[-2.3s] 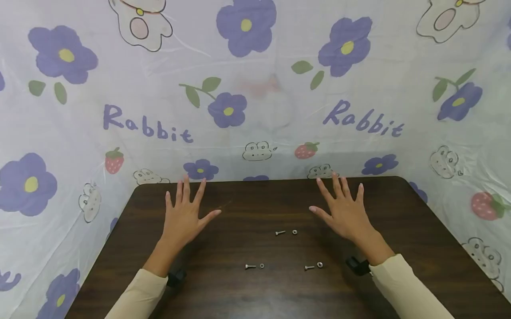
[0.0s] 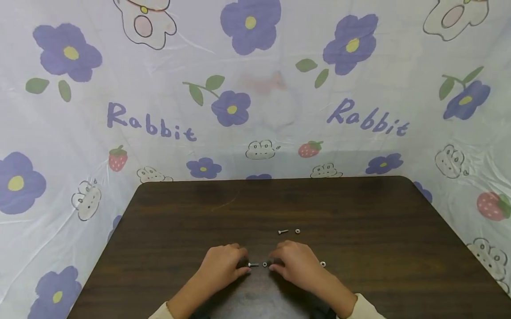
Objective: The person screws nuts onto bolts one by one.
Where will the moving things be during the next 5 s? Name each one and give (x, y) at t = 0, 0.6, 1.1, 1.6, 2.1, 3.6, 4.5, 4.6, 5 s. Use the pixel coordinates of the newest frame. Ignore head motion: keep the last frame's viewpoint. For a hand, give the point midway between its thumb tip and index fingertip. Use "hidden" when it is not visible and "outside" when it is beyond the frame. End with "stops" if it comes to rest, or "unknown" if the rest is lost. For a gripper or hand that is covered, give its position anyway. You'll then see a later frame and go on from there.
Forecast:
small silver bolt: (253, 265) (253, 265) (253, 265) (250, 255) (249, 235) (254, 210) (261, 210) stops
small silver hex nut: (265, 264) (265, 264) (265, 264) (265, 264) (264, 264) hidden (268, 209) stops
left hand: (253, 256) (256, 258) (254, 257) (253, 248) (252, 229) (255, 207) (261, 205) stops
right hand: (272, 255) (268, 259) (266, 258) (267, 257) (267, 257) (268, 242) (273, 204) stops

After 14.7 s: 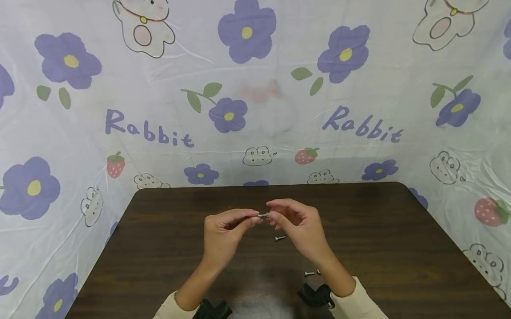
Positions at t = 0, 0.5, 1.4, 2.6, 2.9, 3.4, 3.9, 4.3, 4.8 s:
right hand: (272, 205) (270, 214) (272, 213) (274, 211) (271, 207) (273, 218) (271, 205) (270, 213) (277, 218)

